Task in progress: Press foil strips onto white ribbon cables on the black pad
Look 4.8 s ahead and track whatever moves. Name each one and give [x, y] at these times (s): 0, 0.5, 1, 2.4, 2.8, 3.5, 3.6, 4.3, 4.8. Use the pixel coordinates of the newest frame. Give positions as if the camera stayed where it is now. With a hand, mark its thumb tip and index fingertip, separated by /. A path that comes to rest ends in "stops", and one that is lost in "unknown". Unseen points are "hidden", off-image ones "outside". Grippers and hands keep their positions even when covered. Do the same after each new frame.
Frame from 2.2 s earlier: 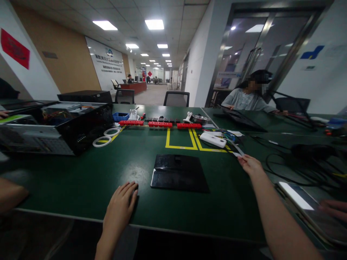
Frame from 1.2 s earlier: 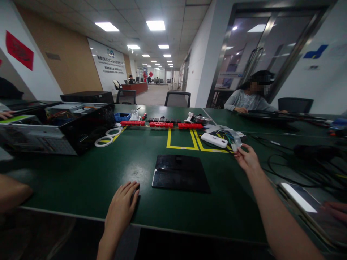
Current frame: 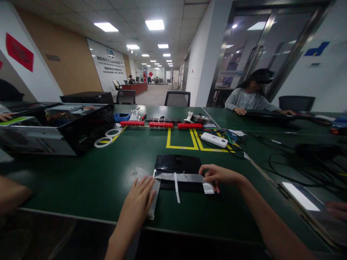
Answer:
white ribbon cable with foil strip: [176, 177] [177, 179] [177, 179] [176, 177] [199, 123] [230, 143] [230, 142] [195, 127] [178, 176]
left hand: [154, 191]/[156, 180] [188, 205]/[181, 180] [189, 208]/[181, 180] [131, 189]/[132, 184] stops
right hand: [204, 181]/[201, 176] [204, 182]/[202, 177] [203, 183]/[202, 177] [202, 177]/[202, 173] [220, 143]/[222, 140] [230, 151]/[241, 153] [232, 151]/[243, 153] [219, 155]/[218, 147] [209, 182]/[204, 176]

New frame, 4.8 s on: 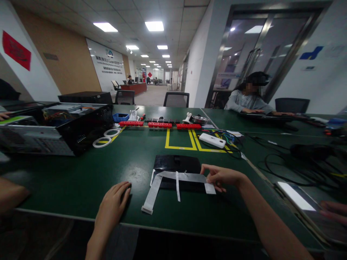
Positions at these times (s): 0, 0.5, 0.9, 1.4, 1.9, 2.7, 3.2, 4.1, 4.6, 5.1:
white ribbon cable with foil strip: [177, 176] [177, 177] [178, 178] [177, 179] [179, 180] [176, 179] [174, 175] [228, 144] [226, 132] [185, 146]
left hand: [130, 190]/[132, 184] [159, 190]/[161, 179] [181, 198]/[179, 177] [185, 204]/[180, 179] [178, 194]/[178, 175] [136, 190]/[137, 183] stops
right hand: [207, 182]/[203, 176] [206, 183]/[202, 177] [205, 184]/[201, 177] [204, 184]/[201, 178] [205, 184]/[201, 178] [204, 184]/[201, 178] [204, 173]/[200, 168] [231, 149]/[238, 151] [229, 145]/[235, 141] [216, 163]/[209, 155]

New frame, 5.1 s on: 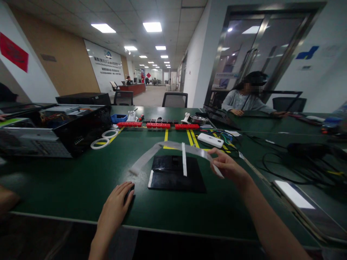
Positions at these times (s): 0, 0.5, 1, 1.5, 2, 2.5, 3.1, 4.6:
white ribbon cable with foil strip: [182, 147] [173, 178] [175, 179] [175, 180] [174, 179] [172, 179] [171, 177] [214, 128]
left hand: [133, 192]/[134, 184] [134, 191]/[135, 184] [179, 200]/[177, 181] [183, 206]/[177, 180] [183, 209]/[176, 180] [147, 188]/[148, 174] [134, 193]/[135, 186] [133, 193]/[135, 186]
right hand: [213, 163]/[206, 155] [201, 182]/[196, 176] [199, 183]/[196, 177] [198, 183]/[197, 178] [199, 184]/[198, 178] [199, 184]/[198, 179] [198, 177]/[197, 172] [225, 145]/[232, 141]

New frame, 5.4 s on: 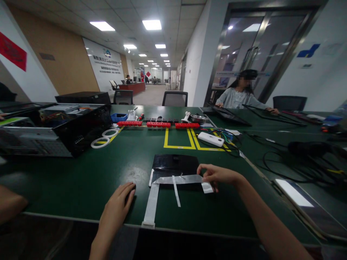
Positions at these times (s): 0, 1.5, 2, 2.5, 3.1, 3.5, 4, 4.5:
white ribbon cable with foil strip: [174, 180] [176, 178] [174, 178] [172, 168] [230, 134] [231, 133] [227, 127] [180, 163]
left hand: [134, 192]/[136, 184] [183, 201]/[179, 179] [144, 192]/[146, 182] [143, 194]/[144, 185] stops
right hand: [202, 181]/[199, 174] [201, 182]/[199, 176] [201, 182]/[199, 176] [202, 167]/[197, 164] [231, 150]/[238, 149] [233, 151]/[240, 149] [231, 143]/[237, 137] [212, 170]/[207, 164]

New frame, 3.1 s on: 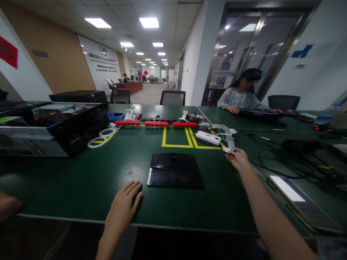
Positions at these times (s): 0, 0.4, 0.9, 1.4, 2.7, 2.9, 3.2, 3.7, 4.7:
white ribbon cable with foil strip: [227, 132] [228, 131] [223, 125] [177, 162] [175, 177] [175, 177] [175, 178] [172, 177] [206, 117]
left hand: [142, 193]/[142, 184] [141, 193]/[142, 184] [141, 193]/[143, 183] [140, 193]/[142, 184] [180, 199]/[178, 177] [180, 200]/[177, 178] [181, 200]/[177, 178] [162, 185]/[162, 171] [140, 193]/[141, 183]
right hand: [228, 148]/[235, 147] [230, 149]/[236, 147] [227, 141]/[233, 135] [209, 168]/[204, 162] [199, 181]/[196, 175] [199, 180]/[196, 175] [199, 180]/[196, 175] [200, 181]/[196, 175] [216, 142]/[220, 138]

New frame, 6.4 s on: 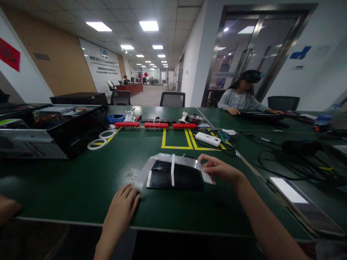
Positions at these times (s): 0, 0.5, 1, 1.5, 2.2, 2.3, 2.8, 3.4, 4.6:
white ribbon cable with foil strip: [173, 159] [173, 179] [173, 179] [176, 179] [175, 180] [174, 179] [173, 179] [172, 178] [223, 137]
left hand: [139, 196]/[141, 188] [131, 194]/[137, 186] [143, 190]/[149, 180] [183, 200]/[179, 179] [184, 202]/[177, 180] [184, 201]/[177, 180] [156, 187]/[158, 175] [141, 192]/[143, 183] [141, 192]/[143, 183]
right hand: [203, 170]/[200, 164] [202, 184]/[198, 177] [201, 184]/[197, 178] [201, 184]/[198, 178] [201, 184]/[198, 178] [200, 184]/[197, 178] [201, 184]/[198, 178] [200, 181]/[197, 175] [227, 150]/[233, 148]

